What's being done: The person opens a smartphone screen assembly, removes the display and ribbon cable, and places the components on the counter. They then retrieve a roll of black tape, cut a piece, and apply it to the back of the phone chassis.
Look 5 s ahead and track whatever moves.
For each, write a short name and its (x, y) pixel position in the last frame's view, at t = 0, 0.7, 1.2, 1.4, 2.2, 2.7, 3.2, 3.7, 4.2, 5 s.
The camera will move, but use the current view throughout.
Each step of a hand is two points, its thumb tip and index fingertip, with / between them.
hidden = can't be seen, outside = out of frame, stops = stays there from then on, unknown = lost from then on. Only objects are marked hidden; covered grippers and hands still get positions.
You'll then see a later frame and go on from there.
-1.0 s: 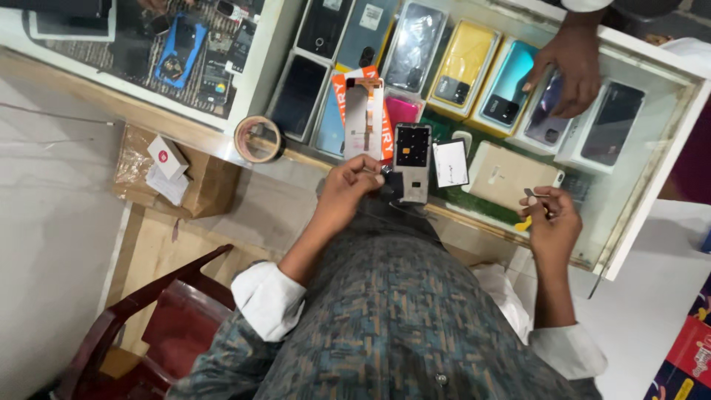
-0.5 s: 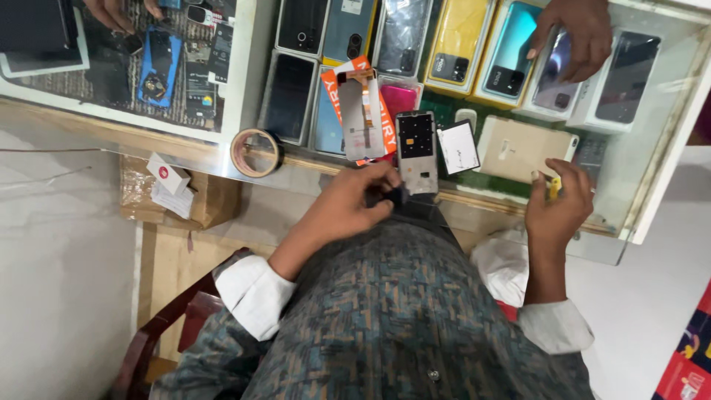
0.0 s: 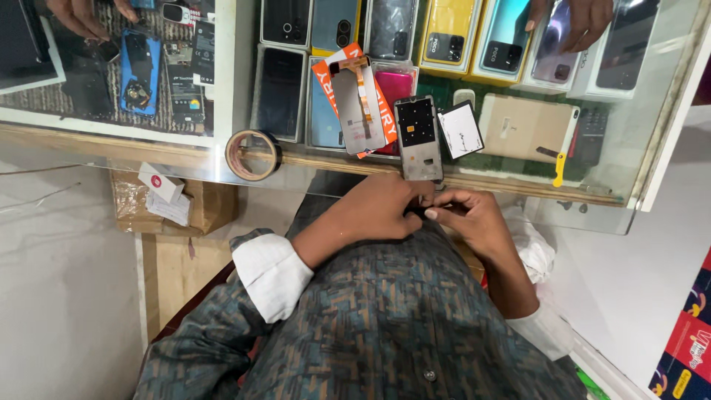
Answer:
grey and black phone chassis: (420, 140) (420, 140) (420, 140) (420, 140) (422, 140) (453, 116) (479, 104) (478, 104) (475, 109) (466, 108)
piece of black tape: (420, 209) (463, 183) (447, 180) (442, 181) (460, 176) (486, 172) (489, 178) (477, 178) (474, 185) (466, 184)
left hand: (415, 217)/(422, 204) (393, 184)/(388, 174) (406, 177)/(397, 174) (405, 173)/(398, 173) (423, 165)/(421, 163) (437, 166)/(440, 160) (448, 168)/(463, 147) (447, 171)/(463, 147) (443, 170)/(460, 151) (433, 167)/(454, 148)
right hand: (430, 213)/(430, 205) (481, 187)/(484, 181) (460, 178)/(460, 173) (452, 176)/(453, 173) (475, 173)/(477, 169) (506, 179)/(510, 168) (506, 190)/(517, 180) (491, 191)/(503, 184) (490, 200)/(503, 192) (482, 196)/(496, 185)

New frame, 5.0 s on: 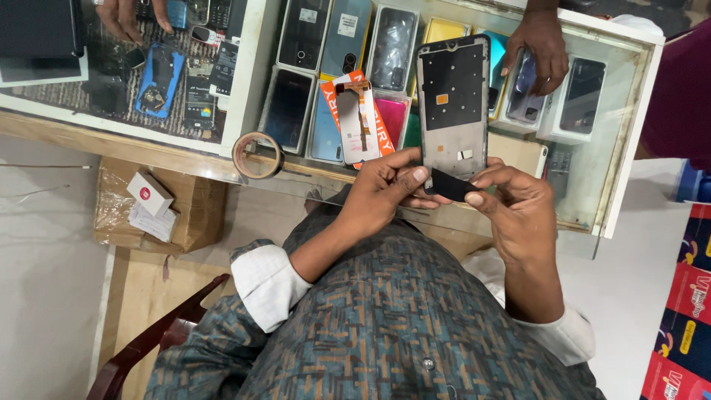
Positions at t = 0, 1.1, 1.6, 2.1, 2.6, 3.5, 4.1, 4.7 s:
grey and black phone chassis: (453, 111) (424, 107) (419, 120) (446, 126) (460, 151) (471, 134) (452, 132) (466, 155)
piece of black tape: (451, 187) (499, 172) (504, 177) (464, 187) (455, 190) (466, 178) (492, 174) (488, 159)
left hand: (423, 168)/(441, 157) (406, 157)/(418, 145) (384, 142)/(391, 122) (427, 152)/(434, 147) (454, 207)/(448, 190) (447, 176)/(447, 164) (439, 171)/(432, 111) (415, 143)/(437, 139)
right hand: (465, 198)/(477, 188) (508, 188)/(528, 171) (512, 189)/(567, 136) (496, 212)/(505, 105) (473, 202)/(449, 111) (484, 183)/(489, 171) (505, 174)/(516, 175) (517, 152)/(510, 148)

